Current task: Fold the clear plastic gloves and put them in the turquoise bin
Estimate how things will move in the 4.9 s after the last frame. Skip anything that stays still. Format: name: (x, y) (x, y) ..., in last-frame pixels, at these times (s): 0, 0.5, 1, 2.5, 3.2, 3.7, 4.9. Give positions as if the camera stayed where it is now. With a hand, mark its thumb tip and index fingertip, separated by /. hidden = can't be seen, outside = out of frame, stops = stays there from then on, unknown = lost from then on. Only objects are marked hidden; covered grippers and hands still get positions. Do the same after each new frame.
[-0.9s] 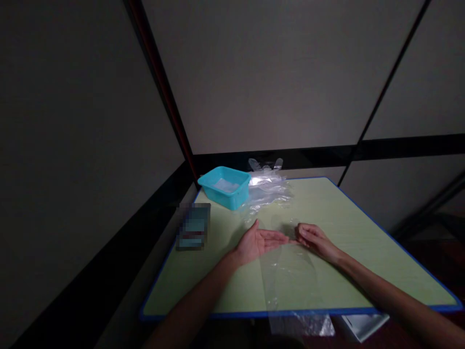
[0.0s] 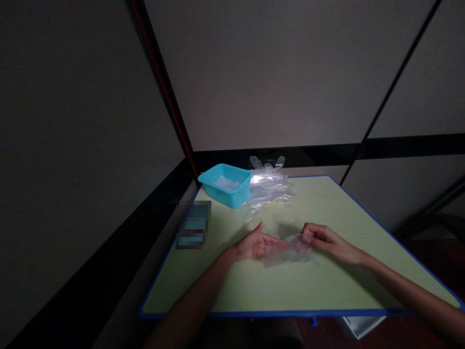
clear plastic glove: (285, 246) (283, 234) (283, 237) (283, 238) (285, 241) (284, 240) (283, 236)
left hand: (261, 222)/(285, 247) (270, 230)/(283, 234) (269, 227)/(283, 232) (268, 226)/(270, 219) (269, 235)/(271, 220) (269, 237)/(272, 221) (287, 253)/(285, 228)
right hand: (304, 238)/(307, 246) (299, 217)/(300, 223) (298, 233)/(296, 240) (297, 233)/(293, 224) (304, 241)/(303, 227) (303, 247)/(300, 227) (287, 248)/(281, 229)

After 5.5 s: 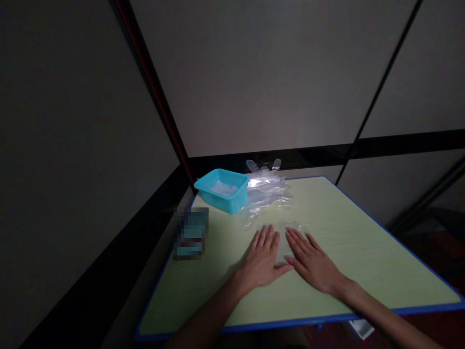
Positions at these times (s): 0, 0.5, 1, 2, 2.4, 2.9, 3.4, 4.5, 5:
clear plastic glove: (283, 244) (287, 246) (286, 243) (288, 252) (278, 251) (287, 259) (279, 257) stops
left hand: (291, 267)/(280, 233) (276, 277)/(282, 256) (275, 271)/(280, 256) (270, 228)/(269, 234) (281, 223)/(279, 222) (287, 249)/(280, 222) (287, 268)/(274, 233) (264, 247)/(271, 252) (263, 246)/(269, 252)
right hand: (290, 260)/(285, 234) (316, 268)/(313, 269) (316, 264)/(309, 264) (312, 248)/(312, 248) (304, 263)/(315, 261) (303, 243)/(291, 232) (282, 248)/(277, 228) (316, 272)/(303, 270) (300, 259)/(289, 257)

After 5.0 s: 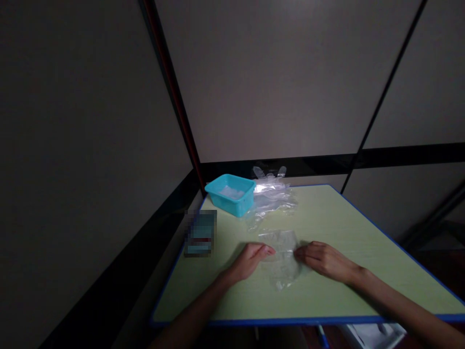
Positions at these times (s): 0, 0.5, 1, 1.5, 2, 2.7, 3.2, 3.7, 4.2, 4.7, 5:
clear plastic glove: (281, 258) (279, 242) (278, 240) (277, 239) (277, 237) (281, 237) (282, 237) (282, 246) (278, 241) (278, 238) (274, 233)
left hand: (268, 247)/(274, 254) (261, 240)/(262, 245) (264, 247)/(260, 233) (263, 242)/(258, 230) (268, 239)/(269, 227) (285, 247)/(282, 228) (279, 249)/(277, 227) (276, 257)/(282, 252) (279, 270)/(280, 256) (271, 245)/(272, 255) (268, 240)/(270, 241)
right hand: (304, 262)/(294, 260) (295, 241)/(298, 241) (296, 236)/(296, 231) (296, 236)/(294, 232) (290, 239)/(283, 227) unknown

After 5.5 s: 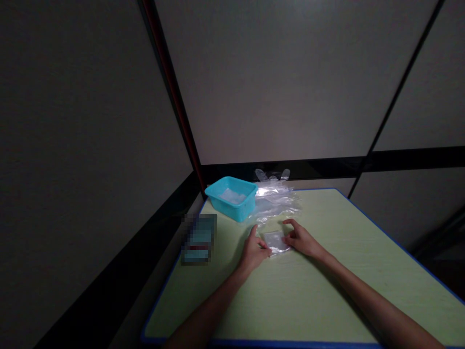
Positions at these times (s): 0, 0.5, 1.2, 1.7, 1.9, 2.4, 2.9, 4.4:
clear plastic glove: (276, 242) (272, 245) (270, 248) (274, 251) (274, 251) (276, 252) (273, 249) (275, 242)
left hand: (270, 252)/(259, 224) (269, 252)/(259, 226) (258, 244)/(258, 234) (277, 260)/(274, 238) (278, 264)/(274, 239) (276, 272)/(282, 248) (275, 278)/(281, 253) (267, 245)/(264, 249)
right hand: (283, 238)/(282, 226) (272, 265)/(264, 237) (272, 272)/(261, 241) (276, 270)/(269, 239) unknown

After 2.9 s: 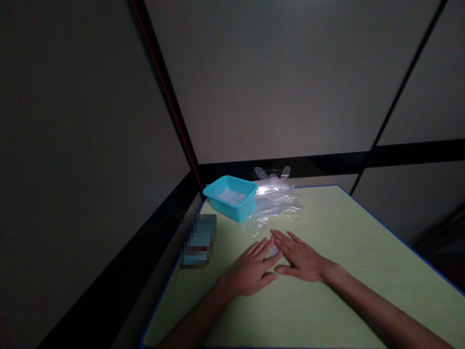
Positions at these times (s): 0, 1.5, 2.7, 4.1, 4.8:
clear plastic glove: (275, 249) (276, 243) (282, 259) (228, 196) (226, 193)
left hand: (278, 280)/(283, 254) (269, 246)/(266, 250) (272, 256)/(270, 260) (233, 212)/(231, 211) (232, 210)/(229, 213)
right hand: (279, 273)/(271, 239) (281, 246)/(284, 240) (283, 254)/(279, 240) (237, 205)/(230, 199) (239, 191)/(231, 191)

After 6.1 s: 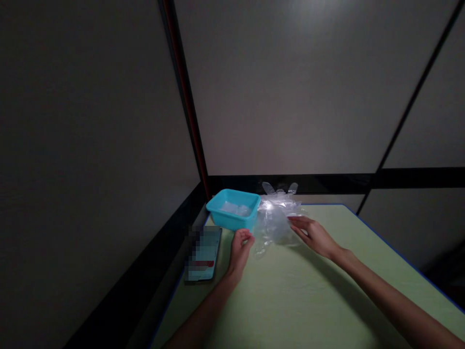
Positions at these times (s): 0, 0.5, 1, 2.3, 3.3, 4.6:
clear plastic glove: (276, 224) (281, 254) (286, 261) (289, 287) (314, 320) (323, 318)
left hand: (255, 237)/(249, 232) (263, 248)/(255, 239) (265, 248)/(265, 239) (261, 256)/(263, 252) outside/(318, 304) outside/(322, 310)
right hand: (292, 228)/(285, 226) (304, 242)/(298, 242) (297, 248)/(292, 243) (297, 298)/(289, 297) (295, 275)/(285, 250) (310, 253)/(302, 238)

